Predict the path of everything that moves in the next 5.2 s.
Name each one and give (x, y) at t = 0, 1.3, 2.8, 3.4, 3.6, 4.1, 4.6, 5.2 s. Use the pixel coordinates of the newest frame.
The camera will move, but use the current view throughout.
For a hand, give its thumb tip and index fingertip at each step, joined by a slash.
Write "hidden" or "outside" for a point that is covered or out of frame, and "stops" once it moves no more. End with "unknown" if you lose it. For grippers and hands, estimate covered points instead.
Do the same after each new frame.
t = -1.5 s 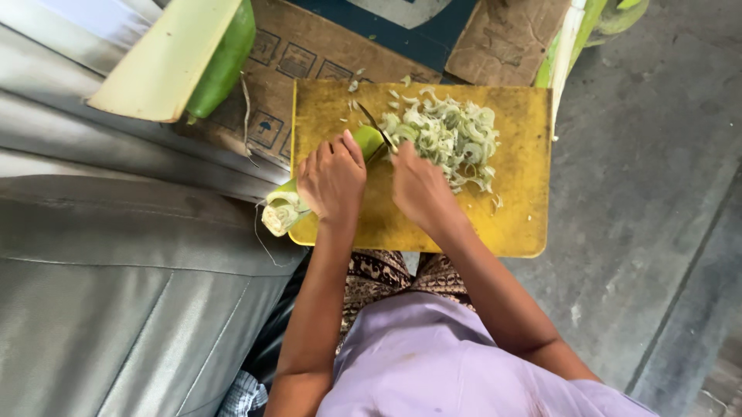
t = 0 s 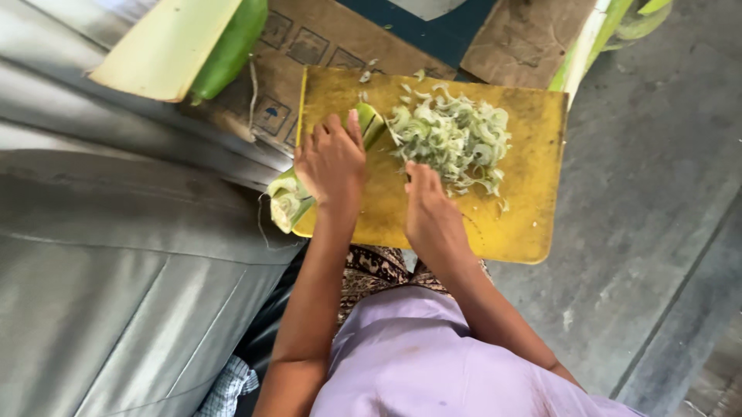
small dark kitchen knife: (401, 154) (390, 144) (392, 130) (394, 135) (391, 125) (403, 166) (386, 124) (416, 160)
left hand: (351, 113)/(335, 131) (351, 114)/(333, 136) (361, 130)/(338, 114) (370, 131)/(345, 109) (368, 129)/(345, 110) (367, 131)/(352, 117) (364, 133)/(350, 123) (352, 129)/(342, 131)
right hand: (413, 190)/(413, 168) (399, 179)/(395, 165) (410, 150)/(405, 137) (398, 180)/(397, 162) (399, 163)/(397, 148) (411, 206)/(409, 185) (398, 159)/(394, 135) (428, 196)/(426, 178)

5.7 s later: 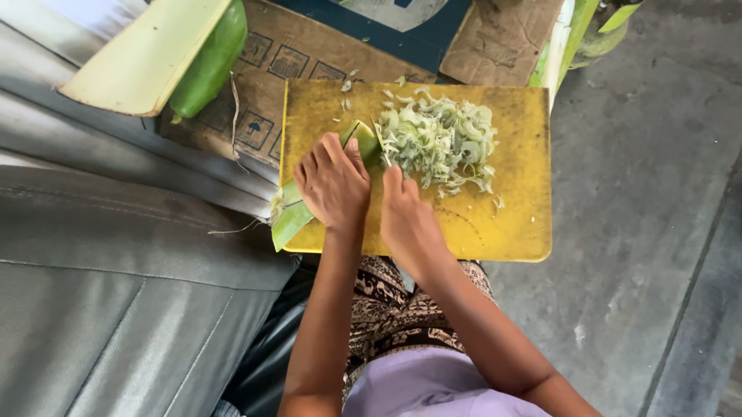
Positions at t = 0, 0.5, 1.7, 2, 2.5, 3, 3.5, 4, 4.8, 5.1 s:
thick green plant stalk: (326, 182) (327, 186) (328, 184) (332, 186) (305, 169) (314, 166) (313, 166) (314, 170) (316, 179) (316, 183)
small dark kitchen knife: (387, 160) (407, 169) (396, 172) (387, 148) (416, 170) (396, 161) (391, 142) (390, 134) (391, 146) (397, 167)
left hand: (351, 136)/(336, 143) (351, 136)/(333, 142) (353, 137)/(337, 144) (377, 153)/(341, 141) (351, 146)/(331, 125) (328, 119)/(329, 144) (324, 117)/(326, 143) (333, 119)/(331, 149) (336, 129)/(333, 147) (338, 131)/(332, 152)
right hand: (396, 200)/(393, 185) (423, 184)/(418, 175) (406, 193)/(406, 187) (398, 185)/(393, 168) (428, 204)/(430, 180) (412, 207)/(406, 174) (405, 179)/(401, 166) (400, 171)/(395, 165) (402, 180)/(400, 163) (407, 192)/(411, 171)

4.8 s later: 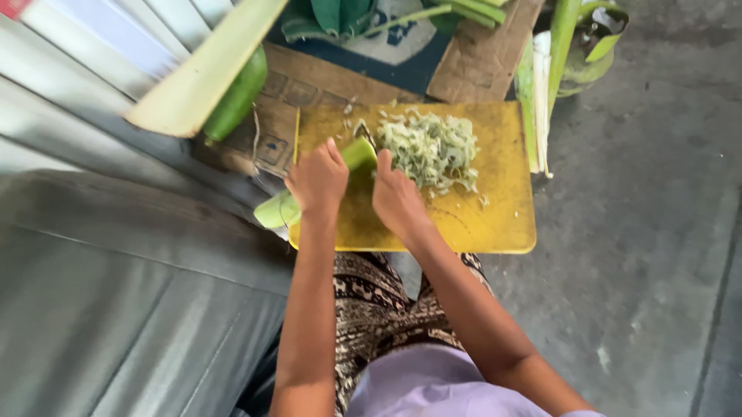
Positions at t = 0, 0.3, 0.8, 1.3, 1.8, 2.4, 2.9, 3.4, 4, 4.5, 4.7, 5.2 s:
small dark kitchen knife: (376, 152) (382, 169) (398, 174) (369, 149) (377, 160) (376, 164) (380, 152) (364, 141) (369, 153) (375, 166) (371, 161) (373, 156)
left hand: (330, 140)/(330, 158) (331, 141)/(328, 160) (336, 127)/(332, 148) (335, 127)/(331, 147) (334, 126)/(332, 149) (318, 123)/(321, 143) (325, 122)/(324, 142) stops
right hand: (386, 179)/(385, 166) (391, 190)/(394, 172) (398, 186)/(398, 182) (373, 160)/(376, 158) (385, 178)/(385, 173) (387, 187)/(386, 173) (388, 164)/(388, 158) (369, 160)/(373, 154) (374, 176)/(376, 167) (379, 192)/(381, 178) (379, 181)/(381, 173) (383, 178)/(384, 165)

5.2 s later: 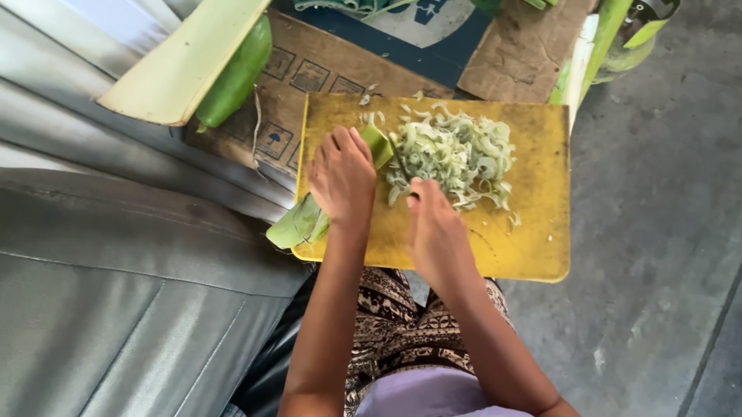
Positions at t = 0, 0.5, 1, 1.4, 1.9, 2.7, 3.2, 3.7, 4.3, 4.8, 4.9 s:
small dark kitchen knife: (406, 174) (387, 142) (405, 181) (408, 173) (388, 149) (388, 146) (389, 154) (437, 164) (398, 137) (416, 172) (410, 157)
left hand: (350, 127)/(344, 145) (350, 130)/(345, 146) (346, 125)/(342, 142) (347, 125)/(344, 142) (348, 126)/(343, 142) (349, 126)/(344, 143) (347, 126)/(342, 141) (366, 127)/(360, 149) (370, 131)/(366, 145) stops
right hand: (415, 202)/(418, 186) (392, 171)/(394, 159) (414, 204)/(416, 193) (416, 197)/(418, 183) (390, 172)/(394, 165) (392, 174)/(394, 161) (398, 185)/(397, 171) (438, 181)/(446, 166) (406, 157)/(408, 153) (422, 192)/(422, 184) (419, 185)/(416, 174)

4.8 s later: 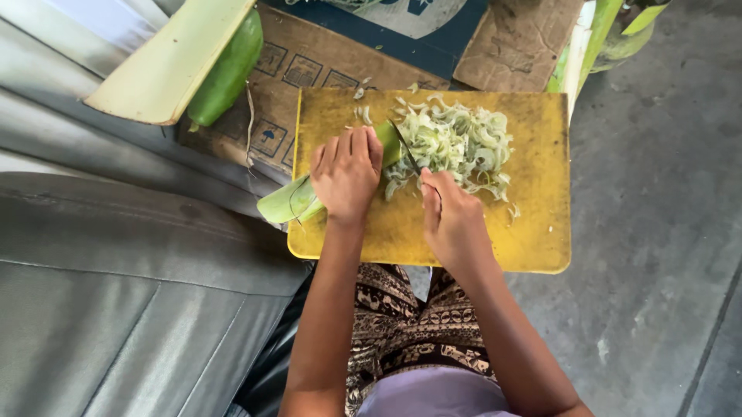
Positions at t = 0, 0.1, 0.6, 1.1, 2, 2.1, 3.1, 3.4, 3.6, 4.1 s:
small dark kitchen knife: (416, 167) (410, 152) (413, 163) (423, 162) (417, 178) (416, 166) (392, 147) (417, 166) (414, 176) (400, 138)
left hand: (367, 126)/(361, 145) (367, 124)/(364, 140) (369, 126)/(365, 143) (370, 126)/(367, 146) (374, 128)/(369, 136) (384, 143)/(368, 138) (371, 140)/(345, 119) (360, 137)/(347, 129) stops
right hand: (423, 187)/(423, 179) (420, 180)/(416, 169) (422, 184)/(419, 173) (432, 177)/(429, 171) (424, 201)/(422, 192) (429, 195)/(428, 184) (400, 194)/(403, 164) (424, 187)/(424, 169) (423, 214)/(423, 187) (403, 163)/(405, 148)

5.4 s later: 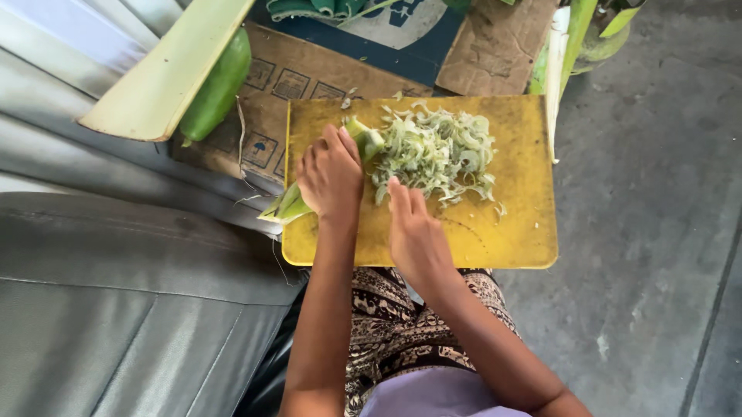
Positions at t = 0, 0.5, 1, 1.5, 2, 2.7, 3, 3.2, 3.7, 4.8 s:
small dark kitchen knife: (390, 176) (380, 166) (380, 155) (381, 152) (377, 151) (384, 159) (368, 131) (386, 160) (384, 154) (399, 161)
right hand: (405, 213)/(398, 181) (391, 210)/(387, 178) (390, 195)/(389, 168) (391, 173)/(391, 156) (389, 181)/(387, 166) (393, 188)/(386, 170) (378, 151)/(374, 139) (397, 182)/(392, 170) (394, 173)/(390, 159) (411, 196)/(406, 174)

